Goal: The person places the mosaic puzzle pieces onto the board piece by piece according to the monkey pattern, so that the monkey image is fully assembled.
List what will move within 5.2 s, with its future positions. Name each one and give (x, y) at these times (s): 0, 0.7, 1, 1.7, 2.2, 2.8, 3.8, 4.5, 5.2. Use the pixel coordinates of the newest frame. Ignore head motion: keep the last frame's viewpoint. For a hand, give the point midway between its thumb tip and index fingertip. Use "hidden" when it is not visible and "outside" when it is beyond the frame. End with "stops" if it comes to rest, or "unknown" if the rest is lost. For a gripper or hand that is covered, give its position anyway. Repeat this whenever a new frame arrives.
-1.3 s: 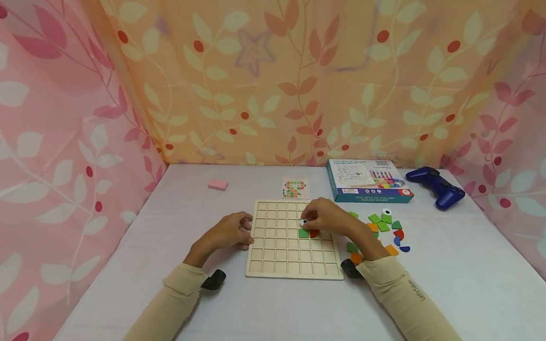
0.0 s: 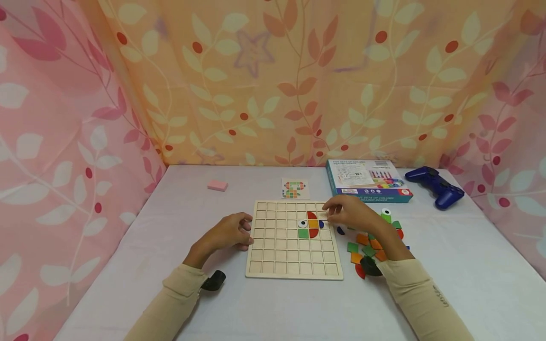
light green square tile: (352, 215) (352, 215) (353, 214) (354, 214) (344, 215) (324, 216) (303, 214) stops
right hand: (325, 217) (348, 214) (351, 214) (352, 217) (343, 216) (323, 218) (301, 214) (302, 214) (327, 217)

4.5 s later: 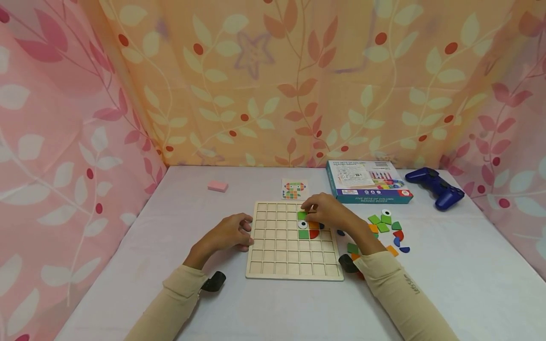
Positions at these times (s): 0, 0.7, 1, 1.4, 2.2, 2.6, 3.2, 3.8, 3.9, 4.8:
light green square tile: (352, 226) (352, 226) (352, 226) (352, 226) (352, 226) (347, 223) (330, 220) (311, 216) (306, 217) (292, 215)
right hand: (302, 214) (327, 217) (339, 221) (348, 227) (351, 229) (346, 227) (329, 222) (310, 218) (305, 217) (291, 216)

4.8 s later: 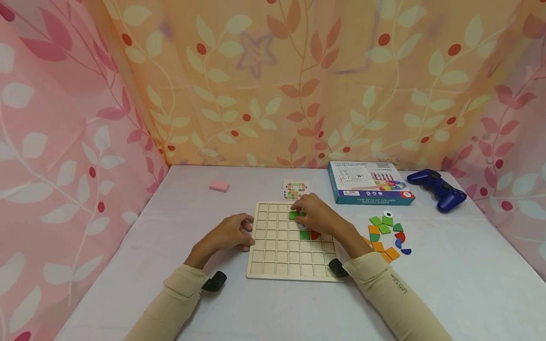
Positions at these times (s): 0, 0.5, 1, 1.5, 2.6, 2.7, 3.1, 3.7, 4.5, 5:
light green square tile: (375, 221) (375, 221) (375, 221) (375, 221) (375, 221) (375, 221) (374, 219) (373, 219) (365, 217) (344, 217)
right hand: (292, 217) (292, 217) (305, 215) (331, 217) (371, 217) (372, 218) (371, 218) (372, 220) (363, 220) (343, 220)

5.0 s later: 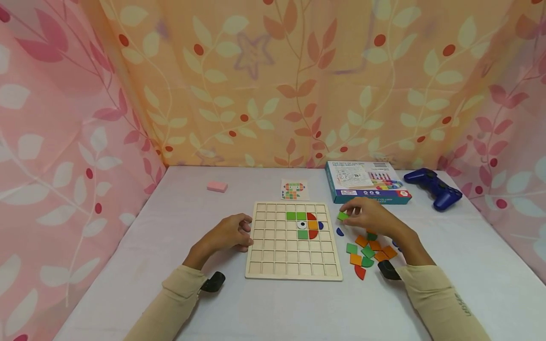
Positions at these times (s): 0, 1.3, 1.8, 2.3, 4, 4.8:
light green square tile: (342, 216) (291, 214) (281, 215) stops
right hand: (340, 219) (288, 216) (278, 217) (278, 217) (347, 228) (390, 231)

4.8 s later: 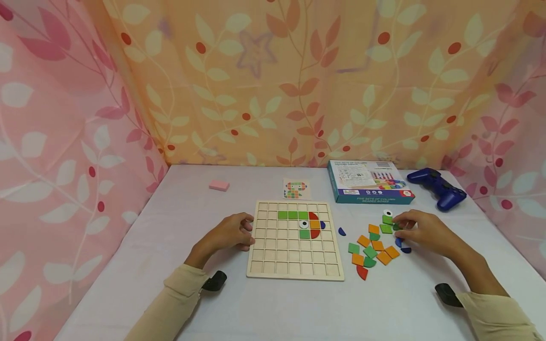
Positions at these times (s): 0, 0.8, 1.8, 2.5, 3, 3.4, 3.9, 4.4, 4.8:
red quarter-circle tile: hidden (400, 234) (406, 232) (376, 223) (341, 217) (319, 215) (297, 215) (280, 214) (274, 214)
right hand: (392, 231) (398, 233) (406, 236) (374, 227) (340, 220) (319, 217) (295, 217) (278, 216) (272, 217)

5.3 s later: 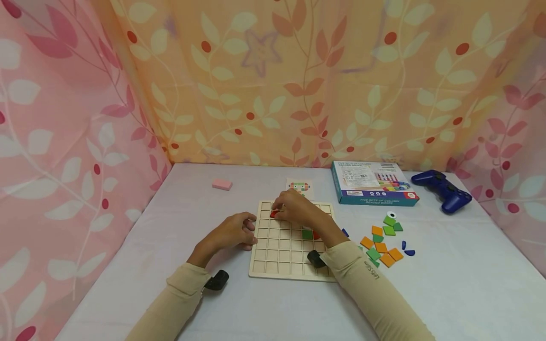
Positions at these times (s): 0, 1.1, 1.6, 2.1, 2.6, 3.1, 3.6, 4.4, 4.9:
orange square tile: (377, 230) (377, 230) (377, 230) (377, 230) (377, 230) (377, 228) (377, 226) (361, 224) (334, 220)
right hand: (271, 216) (292, 217) (325, 219) (356, 226) (369, 228) (373, 230) (374, 231) (358, 228) (332, 223)

